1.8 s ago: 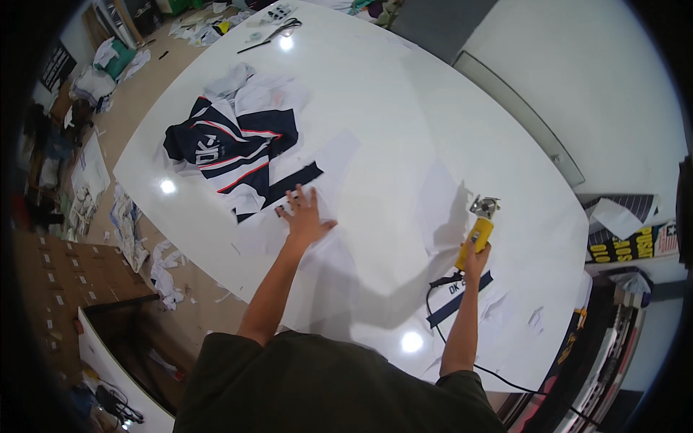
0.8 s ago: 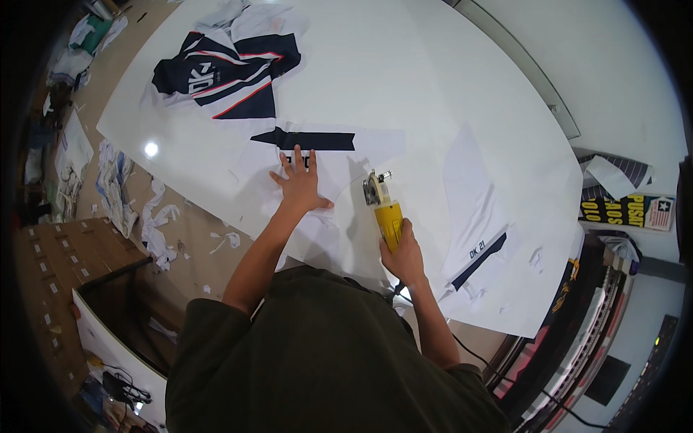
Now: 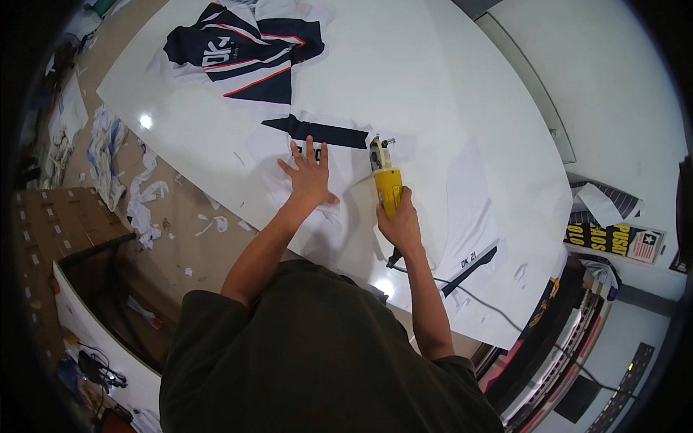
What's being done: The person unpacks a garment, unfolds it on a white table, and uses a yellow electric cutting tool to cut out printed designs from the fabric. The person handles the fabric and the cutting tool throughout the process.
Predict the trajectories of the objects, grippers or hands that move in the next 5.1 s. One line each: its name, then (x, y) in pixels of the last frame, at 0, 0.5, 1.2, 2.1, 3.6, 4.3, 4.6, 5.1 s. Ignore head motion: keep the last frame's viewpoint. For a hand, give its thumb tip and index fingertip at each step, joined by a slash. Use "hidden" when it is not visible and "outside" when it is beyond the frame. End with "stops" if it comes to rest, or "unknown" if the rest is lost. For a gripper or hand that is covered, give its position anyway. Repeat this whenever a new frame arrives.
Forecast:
yellow electric rotary cutter: (387, 181) (384, 166) (384, 159) (476, 227) (387, 248) (393, 219) (398, 197) (403, 165)
white DK 21 fabric panel with navy band: (317, 165) (318, 165) (318, 166) (387, 192) hidden hidden hidden hidden
right hand: (381, 206)/(401, 191) (379, 189)/(398, 176) (373, 181)/(394, 175) (463, 239)/(475, 241) (377, 269)/(401, 258) (383, 242)/(405, 232) (387, 222)/(407, 213) (394, 189)/(413, 181)

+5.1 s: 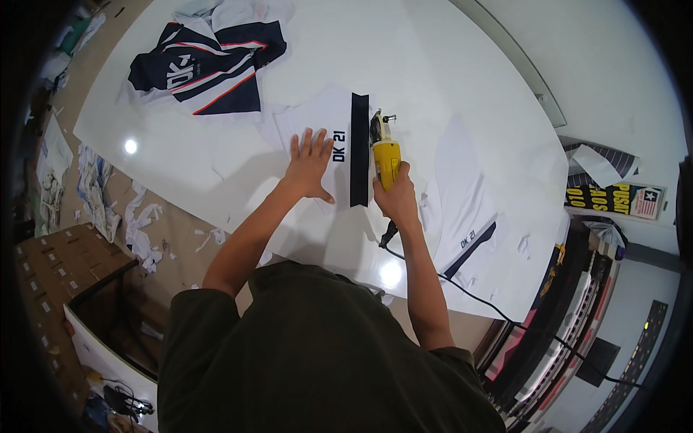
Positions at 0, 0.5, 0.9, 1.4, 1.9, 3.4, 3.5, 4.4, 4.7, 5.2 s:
yellow electric rotary cutter: (386, 154) (386, 112) (425, 123) (470, 196) (445, 196) (405, 222) (405, 220) (403, 205) (402, 201) (398, 196)
white DK 21 fabric panel with navy band: hidden (324, 147) (329, 147) (373, 182) (355, 139) (289, 174) (289, 173) (287, 173) (286, 173) hidden
right hand: (379, 180)/(399, 168) (379, 136)/(399, 126) (413, 139)/(430, 136) (458, 209)/(471, 208) (435, 214)/(450, 208) (409, 245)/(424, 221) (409, 244)/(423, 220) (410, 230)/(421, 204) (410, 225)/(419, 199) (406, 220)/(416, 195)

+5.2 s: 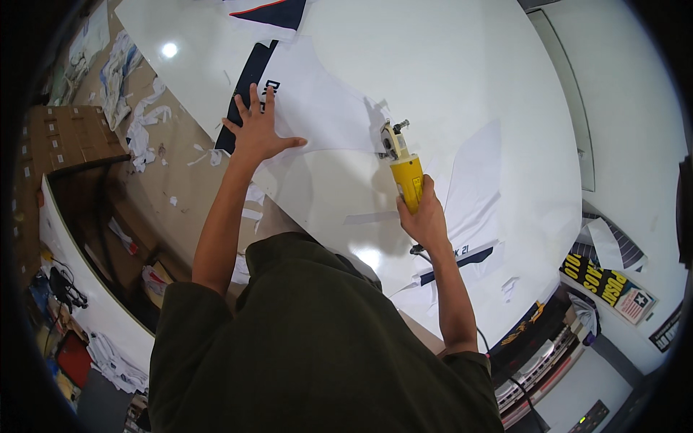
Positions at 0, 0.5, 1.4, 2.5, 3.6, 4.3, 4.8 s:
yellow electric rotary cutter: (405, 170) (402, 156) (476, 227) (382, 195) (392, 141) (402, 110) (437, 182)
right hand: (403, 199)/(425, 178) (394, 183)/(417, 165) (458, 238)/(477, 238) (370, 224)/(401, 209) (378, 167)/(407, 158) (381, 128)/(409, 132) (418, 188)/(434, 195)

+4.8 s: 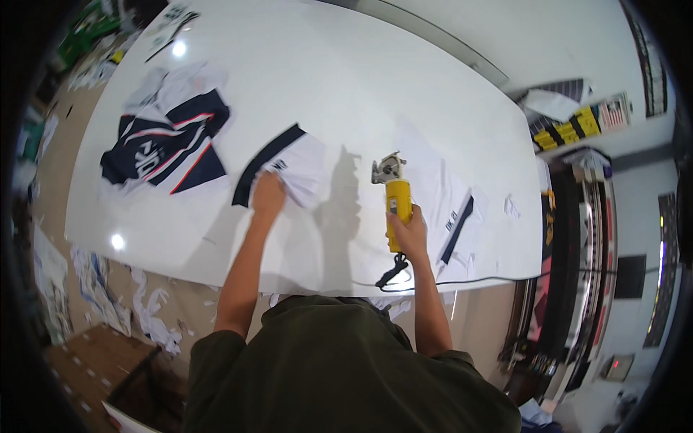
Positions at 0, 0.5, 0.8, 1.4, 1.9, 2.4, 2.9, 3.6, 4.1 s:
yellow electric rotary cutter: (397, 199) (475, 262) (479, 265) (473, 245) (424, 266) (419, 248) (419, 239) (419, 228) (422, 217)
white DK 21 fabric panel with navy band: (285, 169) (274, 122) stops
white DK 21 fabric panel with navy band: (436, 200) (436, 200) (436, 200) (385, 171) (374, 174) stops
left hand: (279, 183)/(275, 175) (395, 257)/(399, 229) (418, 269)/(412, 262) (379, 191)/(374, 151) (361, 219)/(349, 169) (363, 220)/(353, 170) unknown
right hand: (390, 214)/(403, 208) (467, 272)/(471, 272) (473, 274)/(477, 273) (469, 257)/(474, 253) (426, 287)/(436, 270) (418, 269)/(432, 253) (418, 259)/(432, 243) (412, 246)/(426, 240) (414, 234)/(429, 230)

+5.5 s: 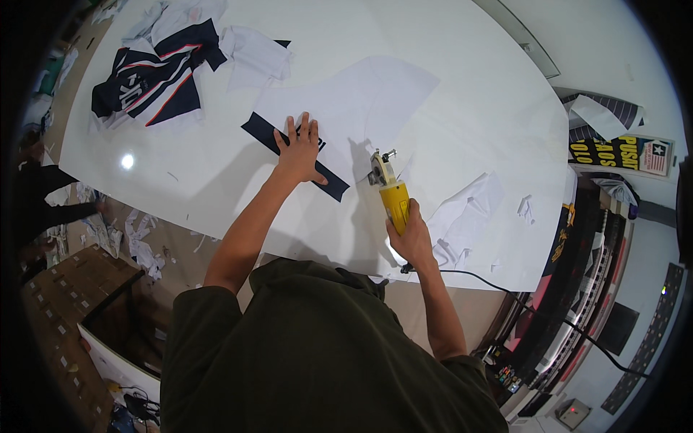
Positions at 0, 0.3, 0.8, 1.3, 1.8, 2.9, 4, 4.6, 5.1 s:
yellow electric rotary cutter: (393, 196) (391, 189) (385, 166) (384, 140) (393, 115) (397, 136) (390, 114) (387, 106) (392, 120)
white DK 21 fabric panel with navy band: (330, 128) (330, 128) (330, 127) (329, 128) (330, 128) (303, 143) stops
right hand: (391, 222)/(412, 200) (389, 214)/(410, 194) (378, 190)/(399, 176) (370, 160)/(395, 155) (377, 131)/(405, 129) (397, 161)/(414, 144) (390, 138)/(407, 121) (384, 129)/(404, 116) (393, 144)/(410, 125)

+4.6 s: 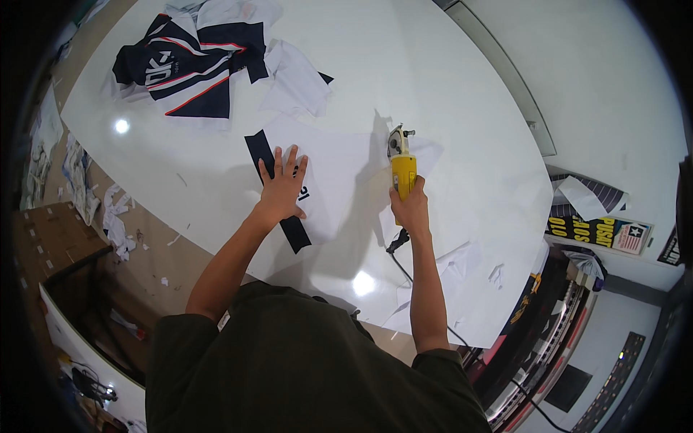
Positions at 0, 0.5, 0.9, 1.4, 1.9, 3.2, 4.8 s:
yellow electric rotary cutter: (403, 168) (404, 182) (402, 182) (403, 177) (397, 166) (392, 157) (415, 331)
white DK 21 fabric panel with navy band: (316, 182) (315, 182) (315, 186) (318, 194) (319, 196) (310, 194) (326, 31)
left hand: (301, 220)/(302, 158) (296, 222)/(297, 160) (294, 224)/(290, 167) (306, 225)/(299, 176) (302, 231)/(302, 175) (307, 230)/(306, 176) (362, 100)/(357, 73)
right hand: (395, 189)/(414, 180) (400, 205)/(418, 190) (400, 206)/(418, 188) (407, 204)/(420, 182) (404, 192)/(413, 171) (391, 182)/(407, 164) (403, 336)/(406, 338)

